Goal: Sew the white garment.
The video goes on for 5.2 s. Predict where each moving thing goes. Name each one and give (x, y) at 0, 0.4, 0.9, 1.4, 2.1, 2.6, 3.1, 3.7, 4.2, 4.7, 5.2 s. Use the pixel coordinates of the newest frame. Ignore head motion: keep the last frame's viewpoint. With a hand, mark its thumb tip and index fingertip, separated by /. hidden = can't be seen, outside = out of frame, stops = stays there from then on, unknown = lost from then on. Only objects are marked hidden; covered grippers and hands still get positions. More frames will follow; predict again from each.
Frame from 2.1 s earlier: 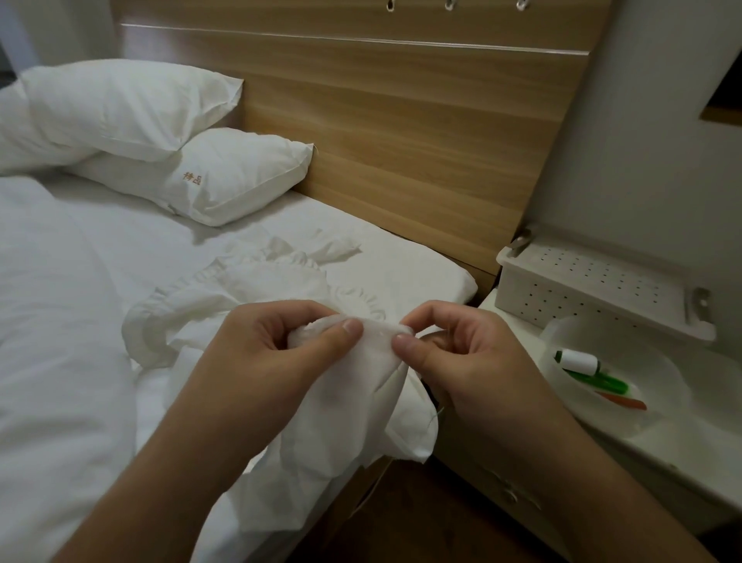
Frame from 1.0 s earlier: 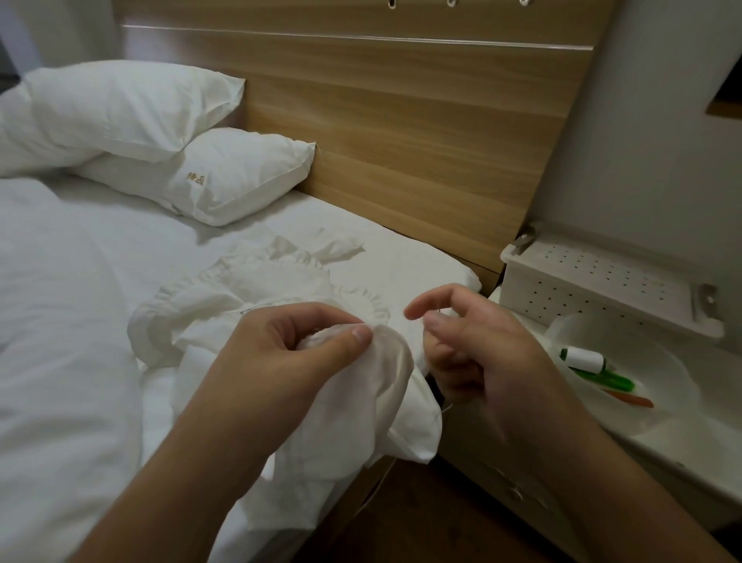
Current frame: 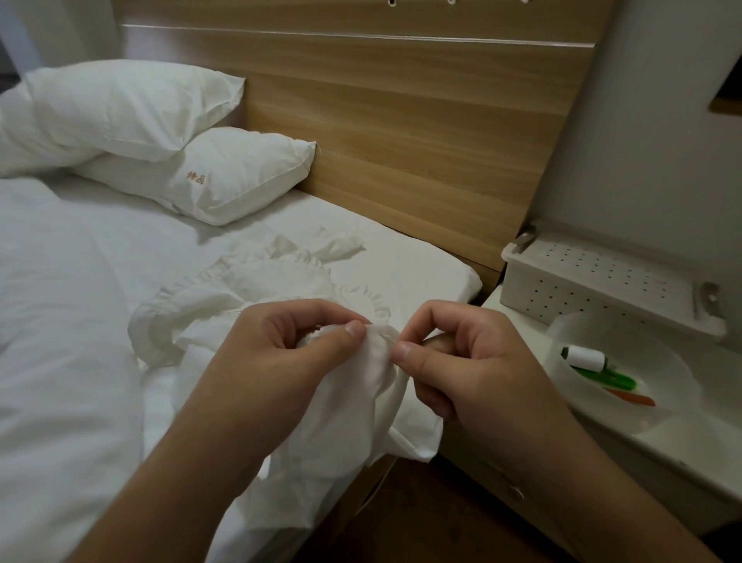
white ruffled garment: (325, 383) (325, 384) (327, 385) (327, 383) (326, 392) (327, 391) (327, 390) (326, 393) (289, 296) stops
sewing needle with white thread: (392, 334) (393, 334) (393, 338) (419, 327) (423, 318) (441, 311) (439, 315) hidden hidden hidden (391, 337)
left hand: (358, 330)/(377, 333) (355, 327)/(378, 329) (359, 327)/(380, 330) (360, 324)/(381, 334) (375, 336)/(384, 344) (367, 333)/(382, 340) (367, 334)/(383, 344) (364, 332)/(380, 340) (368, 337)/(378, 348) (379, 344)/(393, 351) (372, 334)/(380, 344)
right hand: (395, 349)/(404, 367) (398, 347)/(408, 364) (395, 352)/(402, 365) (384, 340)/(395, 345) (398, 337)/(406, 351) (397, 330)/(409, 355) (396, 335)/(413, 360) (396, 334)/(391, 319) (397, 339)/(399, 357) stops

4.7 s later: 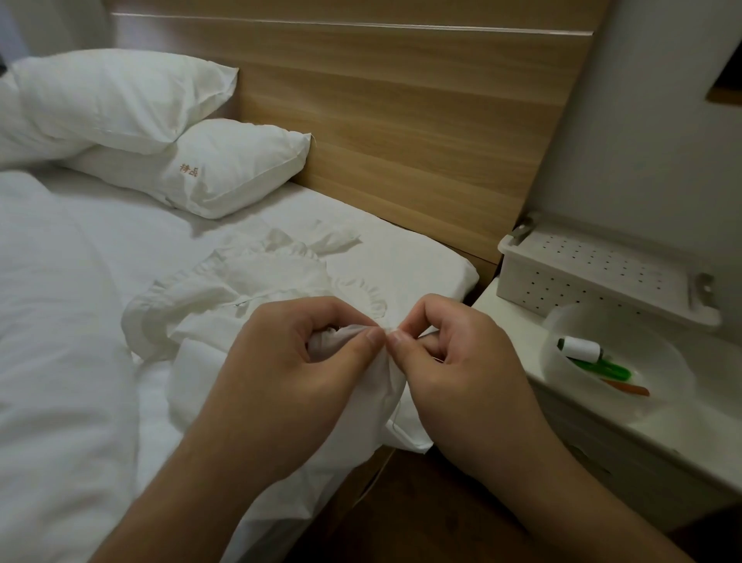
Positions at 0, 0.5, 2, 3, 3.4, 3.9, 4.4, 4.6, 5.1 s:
sewing needle with white thread: hidden (388, 328) (377, 327) (375, 330) (384, 340) (450, 301) (437, 303) (460, 278) (477, 301)
left hand: (375, 335)/(389, 341) (368, 325)/(376, 335) (379, 329)/(390, 341) (365, 323)/(382, 344) (375, 338)/(381, 357) (351, 329)/(356, 346) (361, 328)/(374, 344) (357, 326)/(367, 344) (329, 300)/(345, 314)
right hand: (389, 330)/(400, 352) (392, 330)/(396, 350) (378, 332)/(368, 319) (377, 346)/(369, 318) (396, 339)/(394, 337) (425, 306)/(441, 289) (436, 288)/(434, 333) (469, 263)/(460, 326) (508, 285)/(496, 327)

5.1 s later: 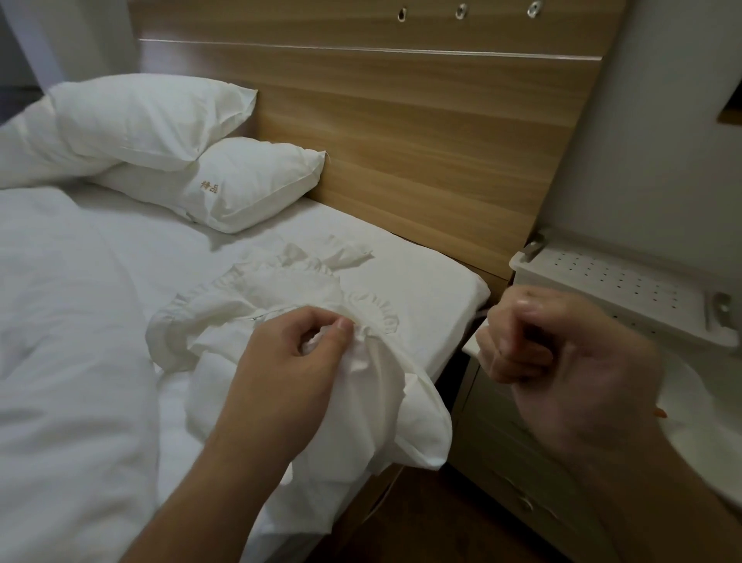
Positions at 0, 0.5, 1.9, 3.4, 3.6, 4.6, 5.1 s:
white ruffled garment: (294, 302) (301, 307) (332, 390) (339, 397) (340, 400) (339, 404) (342, 408)
sewing needle with white thread: (489, 322) (435, 347) (409, 356) stops
left hand: (344, 318)/(360, 332) (384, 339)/(401, 344) (368, 333)/(380, 326) (376, 339)/(387, 335) (379, 342)/(389, 337) (377, 339)/(385, 337) (385, 339)/(392, 344)
right hand: (520, 307)/(508, 348) (387, 343)/(384, 351) (416, 355)/(421, 369) (414, 356)/(410, 361) (414, 355)/(410, 360) (420, 367)/(408, 373) (418, 370)/(407, 372)

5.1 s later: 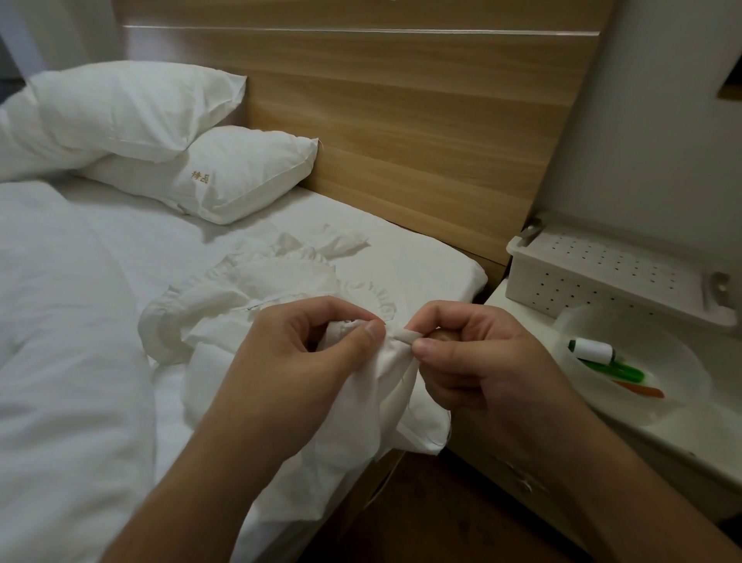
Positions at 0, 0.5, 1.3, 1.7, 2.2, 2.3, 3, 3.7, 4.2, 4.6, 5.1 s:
white ruffled garment: (339, 395) (293, 295) (292, 298) (292, 300) (292, 304) (292, 303) (288, 297) (293, 308) (295, 302) (322, 371) (335, 381)
sewing needle with white thread: (405, 341) (396, 337) (388, 336) (384, 339) (385, 349) (385, 349) (470, 283) (446, 308) (490, 281) (509, 321) (460, 385)
left hand: (381, 324)/(388, 330) (384, 330)/(392, 333) (387, 331)/(394, 336) (381, 334)/(392, 338) (379, 347)/(392, 354) (381, 341)/(391, 351) (356, 326)/(363, 340) (404, 346)/(408, 362) (380, 331)/(390, 340) (339, 307)/(344, 294) (367, 320)/(365, 307)
right hand: (415, 354)/(405, 357) (394, 345)/(386, 329) (404, 333)/(404, 314) (390, 348)/(378, 329) (392, 351)/(386, 346) (392, 353)/(387, 349) (474, 285)/(467, 279) (448, 292)/(442, 323) (495, 276)/(494, 302) (535, 287)/(519, 306) (436, 299)/(426, 293)

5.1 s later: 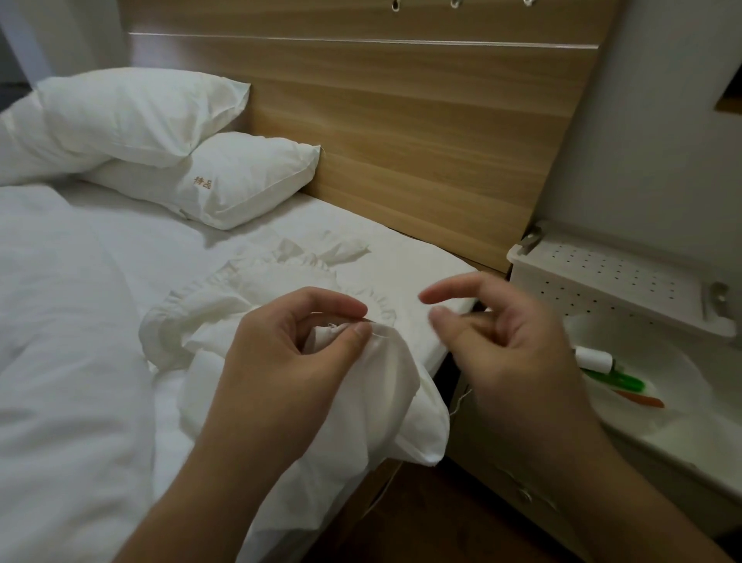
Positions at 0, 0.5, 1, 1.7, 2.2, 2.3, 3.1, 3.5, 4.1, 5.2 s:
white ruffled garment: (336, 389) (337, 392) (330, 388) (332, 390) (336, 394) (336, 396) (349, 410) (351, 411) (344, 407) (341, 411)
sewing needle with white thread: (461, 395) (431, 358) (404, 325) (394, 341) (399, 345) (399, 347) (397, 350) (397, 352) (397, 352) (399, 357)
left hand: (368, 328)/(367, 315) (382, 338)/(374, 316) (374, 331)/(370, 314) (373, 334)/(372, 317) (381, 333)/(379, 316) (381, 331)/(378, 315) (385, 343)/(378, 325) (390, 347)/(383, 329) (379, 339)/(373, 325) (395, 349)/(387, 333)
right hand: (438, 308)/(428, 302) (400, 339)/(403, 349) (416, 336)/(404, 351) (403, 349)/(396, 364) (406, 349)/(396, 345) (403, 350)/(400, 360) (402, 351)/(409, 364) (400, 351)/(406, 365) (404, 358)/(409, 371) (405, 365)/(401, 375)

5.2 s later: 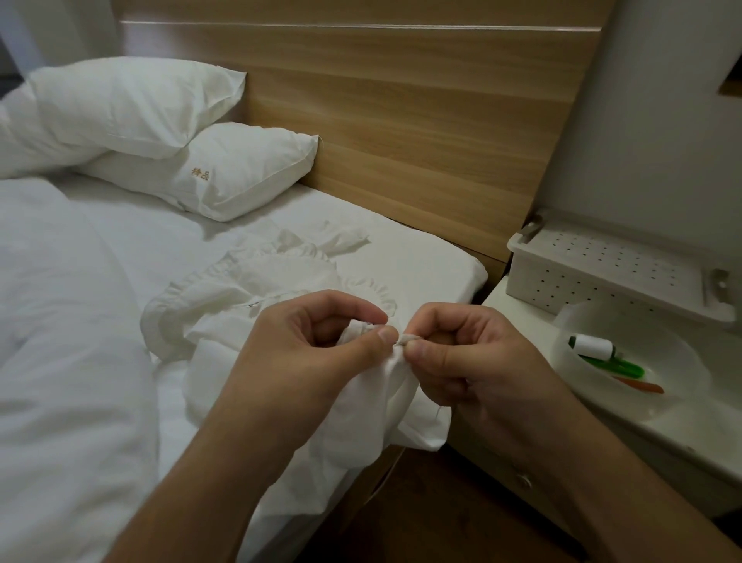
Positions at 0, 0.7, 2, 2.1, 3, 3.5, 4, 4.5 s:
white ruffled garment: (342, 397) (343, 390) (294, 287) (293, 287) (296, 292) (294, 281) (340, 374) (338, 373)
sewing needle with white thread: (400, 344) (390, 327) (411, 326) (428, 314) (466, 303) (476, 307) hidden hidden
left hand: (396, 335)/(387, 319) (385, 322)/(379, 306) (393, 330)/(386, 305) (376, 327)/(376, 308) (342, 332)/(389, 336) (341, 314)/(366, 311) (370, 315)/(363, 294) (379, 317)/(376, 299)
right hand: (406, 351)/(402, 361) (411, 325)/(401, 314) (419, 316)/(413, 316) (439, 297)/(431, 295) (462, 289)/(468, 321) (485, 311)/(520, 347) (438, 298)/(425, 296) (405, 321)/(402, 332)

